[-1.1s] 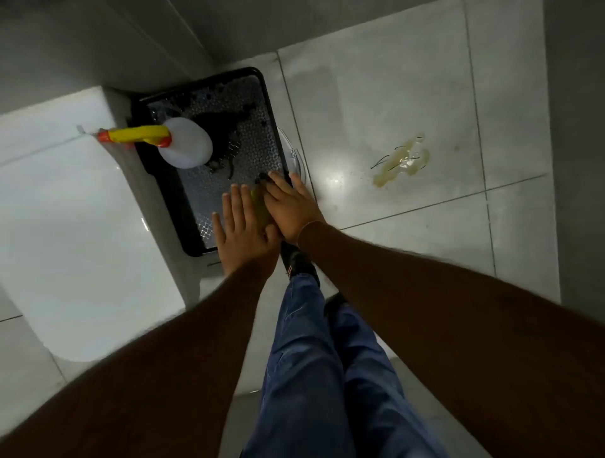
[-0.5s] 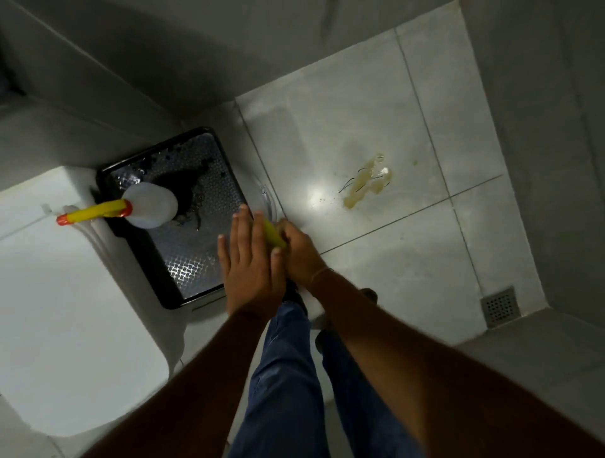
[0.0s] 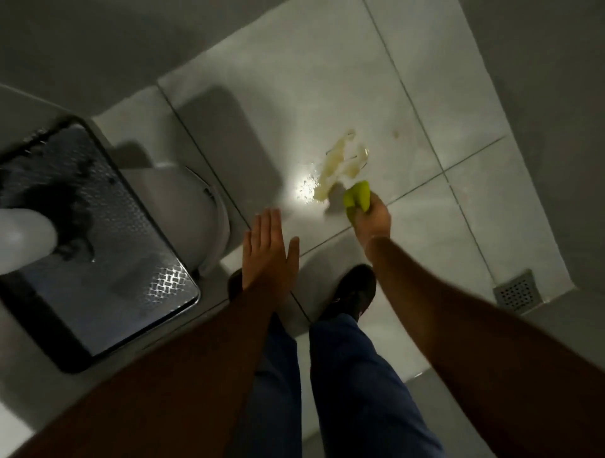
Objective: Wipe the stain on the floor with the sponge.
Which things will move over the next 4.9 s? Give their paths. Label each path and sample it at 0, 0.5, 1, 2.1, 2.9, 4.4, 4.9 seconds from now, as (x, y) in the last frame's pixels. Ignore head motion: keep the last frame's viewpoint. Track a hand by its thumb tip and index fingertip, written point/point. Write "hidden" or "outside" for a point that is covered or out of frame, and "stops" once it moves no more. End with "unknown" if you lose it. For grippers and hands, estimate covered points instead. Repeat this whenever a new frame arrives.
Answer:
yellow sponge: (357, 197) (321, 188) (336, 183) (360, 200) (362, 166) (341, 168) (329, 178)
left hand: (294, 237)/(271, 210) (270, 205)/(254, 180) (269, 210)/(256, 184) (275, 202)/(264, 174) (292, 210)/(285, 183) (287, 202)/(275, 175) (287, 203)/(275, 176)
right hand: (356, 206)/(354, 200) (316, 201)/(315, 178) (330, 200)/(331, 174) (356, 218)/(355, 191) (360, 184)/(355, 158) (338, 183)/(329, 162) (333, 191)/(314, 176)

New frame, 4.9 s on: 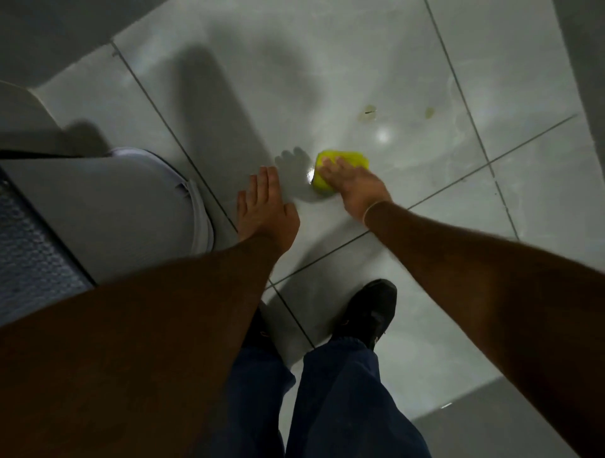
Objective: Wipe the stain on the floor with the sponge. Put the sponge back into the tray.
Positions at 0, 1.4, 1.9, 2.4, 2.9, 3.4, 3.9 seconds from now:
yellow sponge: (339, 171) (373, 134) (431, 120) (424, 114) (394, 175) (323, 210) (347, 301)
left hand: (284, 205)/(267, 168) (294, 201)/(285, 161) (302, 199)/(293, 160) (301, 206)/(279, 178) (296, 209)/(275, 179) (298, 204)/(272, 168) outside/(167, 322)
right hand: (345, 188)/(320, 167) (367, 154)/(358, 121) (419, 135)/(432, 100) (405, 126)/(421, 97) (388, 197)/(381, 167) (310, 228)/(306, 214) (374, 319)/(346, 272)

